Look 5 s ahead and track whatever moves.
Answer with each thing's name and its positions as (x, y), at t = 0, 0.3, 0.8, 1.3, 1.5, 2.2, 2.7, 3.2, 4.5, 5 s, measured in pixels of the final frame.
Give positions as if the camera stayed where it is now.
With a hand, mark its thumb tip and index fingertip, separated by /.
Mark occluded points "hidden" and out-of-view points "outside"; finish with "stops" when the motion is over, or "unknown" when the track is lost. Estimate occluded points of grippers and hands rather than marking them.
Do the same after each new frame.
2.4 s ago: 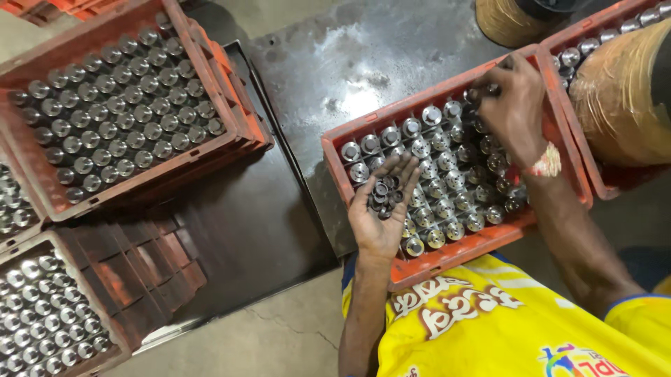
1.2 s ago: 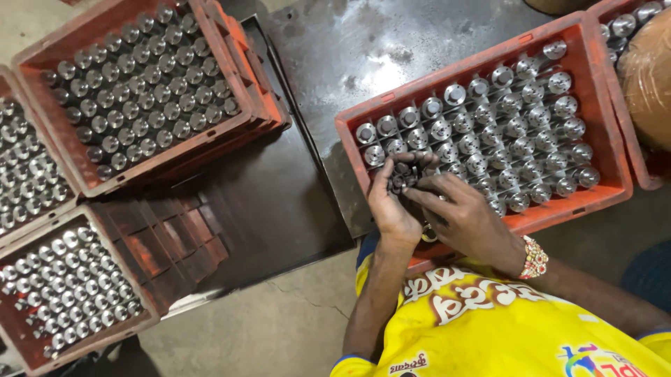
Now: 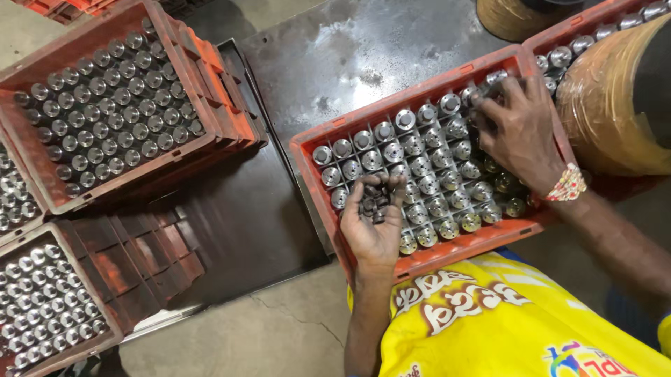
handful of small black caps: (374, 203) (382, 202) (375, 201) (372, 203) (371, 194) (355, 190) (329, 231) (301, 238) (303, 232) (326, 232)
left hand: (356, 187)/(371, 183) (365, 186)/(385, 167) (357, 189)/(374, 174) (353, 193)/(369, 179) (352, 187)/(364, 177) (332, 175)/(348, 163) (303, 221)/(317, 207) (282, 235)/(288, 224) (286, 228)/(292, 203) (306, 225)/(314, 199)
right hand: (475, 117)/(476, 98) (411, 213)/(407, 195) (479, 109)/(492, 97) (501, 77)/(506, 72) (505, 98)/(509, 81) (372, 209)/(370, 193) (375, 226)/(371, 212) (339, 187)/(327, 173) (360, 189)/(348, 179) (351, 193)/(345, 183)

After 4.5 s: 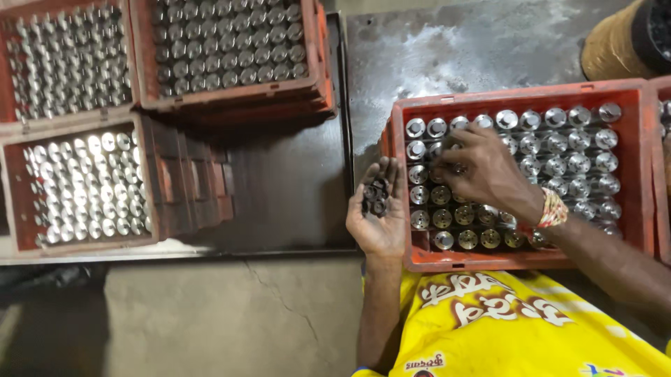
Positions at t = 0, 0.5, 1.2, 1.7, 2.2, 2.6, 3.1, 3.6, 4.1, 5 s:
handful of small black caps: (375, 197) (400, 202) (403, 185) (401, 181) (418, 195) (419, 199) (412, 198) (419, 195) (429, 197) (428, 204)
left hand: (360, 188)/(375, 166) (383, 190)/(400, 168) (391, 175)/(406, 159) (384, 171)/(402, 163) (388, 163)/(398, 146) (396, 187)/(419, 183) (390, 185)/(407, 179) (398, 184)/(421, 177) (411, 182)/(426, 180) (415, 185)/(439, 171)
right hand: (443, 175)/(437, 160) (444, 170)/(444, 157) (406, 183)/(408, 172) (417, 193)/(416, 185) (435, 221)/(424, 195) (429, 228)/(430, 213) (479, 158)/(485, 146) (434, 222)/(433, 208) (503, 155)/(516, 146) (517, 155)/(519, 150)

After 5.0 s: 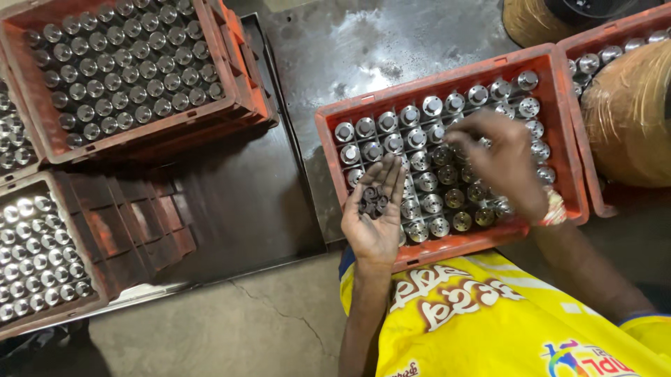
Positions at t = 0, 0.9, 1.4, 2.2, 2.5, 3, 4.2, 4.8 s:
left hand: (357, 185)/(377, 167) (361, 184)/(381, 158) (369, 186)/(388, 170) (363, 184)/(383, 165) (365, 185)/(383, 172) (362, 186)/(379, 175) (371, 186)/(391, 170) (364, 197)/(386, 171)
right hand: (445, 138)/(447, 132) (394, 203)/(389, 188) (485, 125)/(493, 115) (406, 212)/(413, 201) (510, 112)/(518, 95) (498, 136)/(512, 117) (532, 116)/(548, 102) (404, 214)/(395, 193)

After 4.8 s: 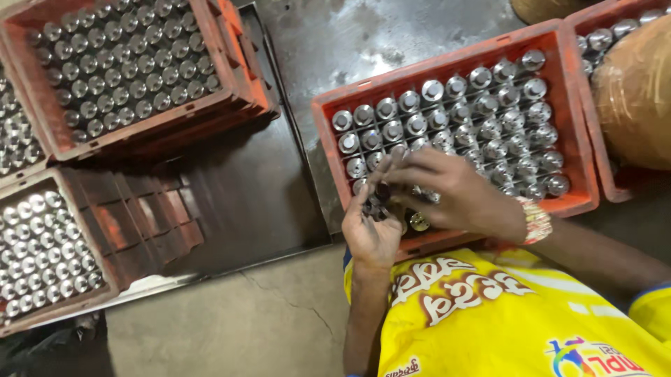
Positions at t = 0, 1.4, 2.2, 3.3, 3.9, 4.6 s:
handful of small black caps: (376, 203) (328, 238) (331, 231) (335, 228) (341, 221) (341, 220)
left hand: (362, 185)/(385, 158) (311, 224)/(323, 195) (314, 216)/(326, 194) (320, 212)/(336, 190) (327, 202)/(346, 184) (324, 210)/(340, 199)
right hand: (402, 202)/(392, 180) (375, 187)/(359, 173) (384, 166)/(385, 155) (409, 161)/(411, 149) (418, 152)/(404, 148) (406, 177)/(409, 173)

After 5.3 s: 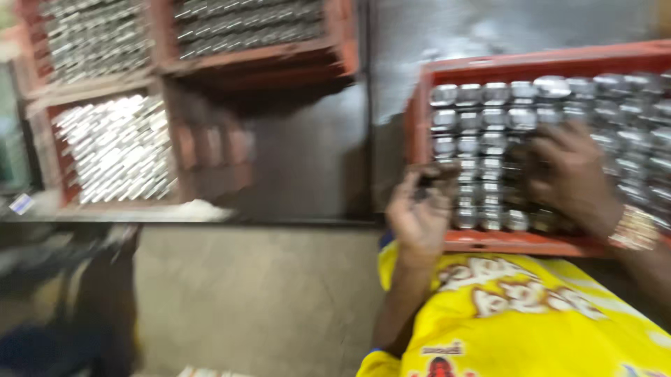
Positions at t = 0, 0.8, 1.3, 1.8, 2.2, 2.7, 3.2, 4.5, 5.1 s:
handful of small black caps: (423, 191) (425, 192) (430, 191) (432, 195) (448, 198) (458, 195) (457, 195) hidden hidden
left hand: (411, 174)/(425, 171) (415, 177)/(430, 179) (421, 174)/(438, 174) (423, 175)/(445, 166) (441, 172)/(469, 154) (450, 171)/(475, 168) (451, 171)/(474, 170) (445, 168)/(487, 154) (445, 174)/(480, 172)
right hand: (532, 173)/(530, 149) (500, 165)/(495, 144) (504, 173)/(493, 155) (498, 165)/(490, 149) (469, 198)/(472, 183) (557, 158)/(564, 141) (561, 179)/(555, 153) (469, 203)/(472, 183) (613, 167)/(615, 153)

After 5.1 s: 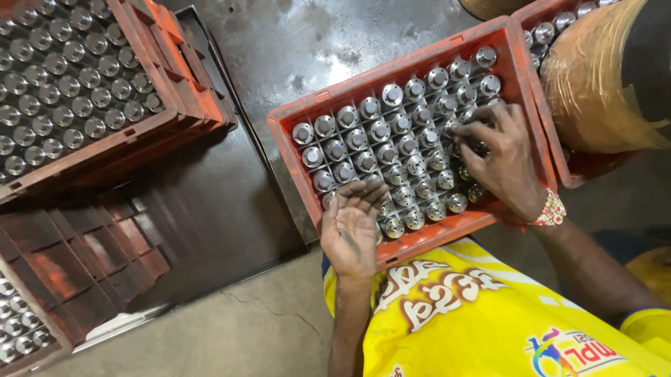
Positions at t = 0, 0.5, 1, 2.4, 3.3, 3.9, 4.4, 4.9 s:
handful of small black caps: hidden hidden hidden outside (383, 171) (380, 175) (379, 178) (388, 188)
left hand: (332, 200)/(360, 186) (331, 204)/(348, 200) (327, 205)/(340, 199) (341, 198)/(353, 191) (356, 164)/(384, 147) (361, 170)/(387, 155) stops
right hand: (462, 141)/(457, 129) (463, 137)/(471, 129) (568, 109)/(567, 100) outside (373, 199)/(377, 196) (373, 220)/(374, 213) (378, 211)/(382, 202) (415, 205)/(419, 197)

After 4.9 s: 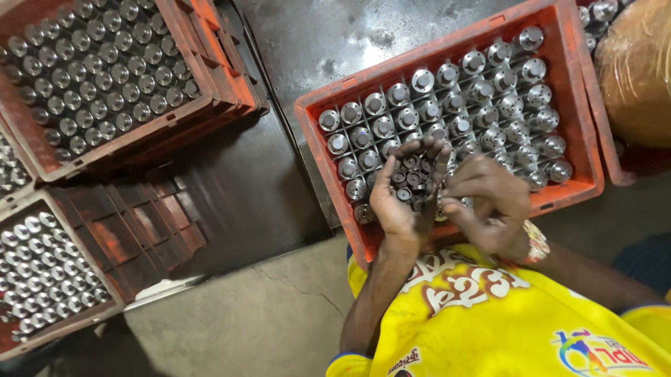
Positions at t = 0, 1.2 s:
left hand: (390, 159)/(410, 147) (376, 162)/(396, 147)
right hand: (438, 199)/(443, 191) (495, 142)/(491, 131)

